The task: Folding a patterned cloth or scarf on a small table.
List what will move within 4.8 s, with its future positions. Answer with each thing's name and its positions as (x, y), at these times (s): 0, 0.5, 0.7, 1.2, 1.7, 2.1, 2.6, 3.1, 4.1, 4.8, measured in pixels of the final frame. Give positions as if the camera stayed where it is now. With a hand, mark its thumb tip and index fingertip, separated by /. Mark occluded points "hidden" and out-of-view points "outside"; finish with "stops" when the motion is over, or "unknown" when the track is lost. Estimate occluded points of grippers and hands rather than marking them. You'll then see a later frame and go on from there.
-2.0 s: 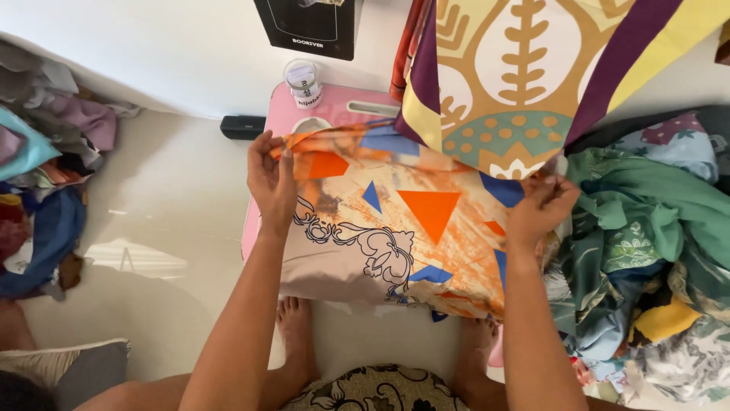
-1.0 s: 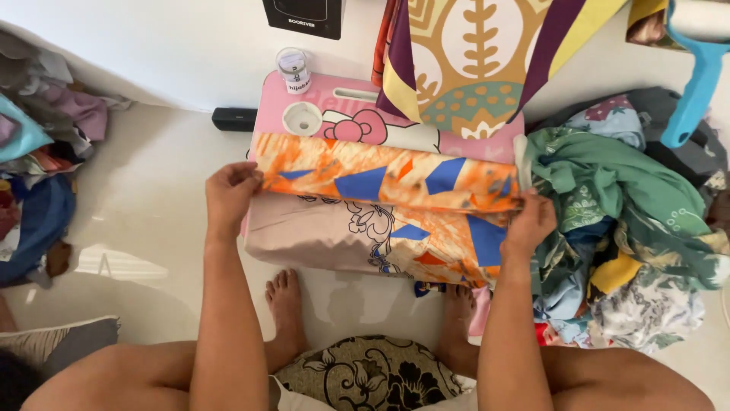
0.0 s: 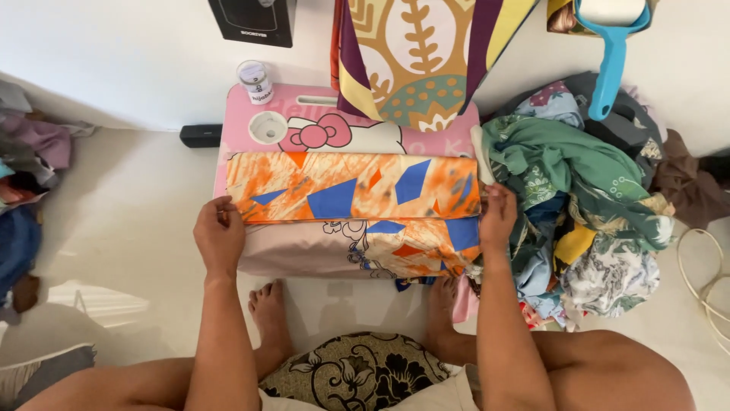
left hand: (230, 214)/(231, 201) (228, 210)/(230, 202) (226, 210)/(228, 202) (222, 212)/(224, 198) (223, 212)/(227, 199) (226, 210)/(228, 200) (223, 209)/(225, 196) (221, 211)/(220, 203) (225, 232)/(226, 220) (226, 233)/(228, 224)
right hand: (493, 188)/(492, 185) (506, 193)/(506, 188) (473, 214)/(470, 201) (471, 219)/(467, 210) (475, 213)/(470, 209) (478, 210)/(471, 207) (478, 206)/(474, 200) (477, 220)/(482, 215) (476, 223)/(478, 216) (474, 224)/(475, 216)

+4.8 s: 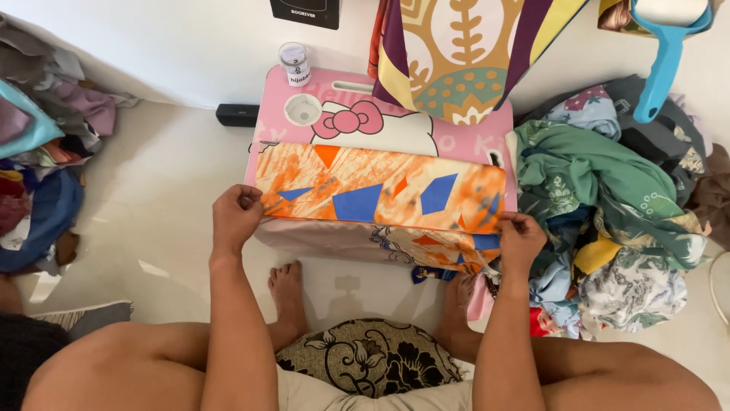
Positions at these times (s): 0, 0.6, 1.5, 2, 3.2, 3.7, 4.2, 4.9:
orange, blue and beige patterned scarf: (379, 205) (378, 207) (377, 203) (376, 185) (375, 184) (379, 184) (375, 184) (378, 170)
left hand: (258, 207)/(261, 199) (257, 207)/(260, 199) (304, 172)/(286, 152) (312, 141)/(288, 118) (342, 151)/(324, 127) (311, 153)/(284, 129) (313, 164)/(289, 139) (312, 141)/(289, 121)
right hand: (500, 222)/(502, 214) (507, 221)/(504, 217) (464, 192)/(475, 177) (455, 158)/(474, 136) (437, 161)/(453, 134) (444, 158)/(461, 133) (449, 178)/(469, 153) (450, 159)/(473, 132)

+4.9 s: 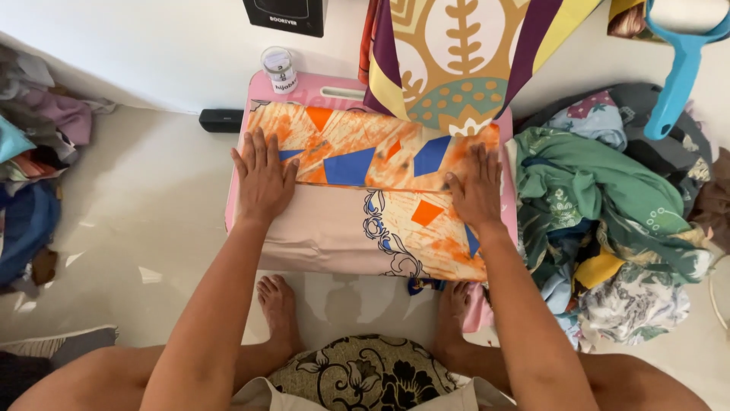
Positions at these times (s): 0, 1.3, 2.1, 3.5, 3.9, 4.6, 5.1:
orange, blue and beige patterned scarf: (370, 190) (366, 202) (368, 202) (366, 201) (366, 201) (366, 206) (367, 197)
left hand: (299, 161)/(273, 138) (254, 265)/(250, 272) (264, 291)/(239, 261) (225, 285)/(222, 267) (231, 283)/(236, 270) (236, 237)/(223, 221) (284, 207)/(259, 176)
right hand: (446, 177)/(471, 148) (481, 266)/(490, 274) (495, 268)/(504, 275) (494, 267)/(504, 275) (494, 270)/(502, 276) (485, 243)/(504, 239) (450, 218)/(477, 186)

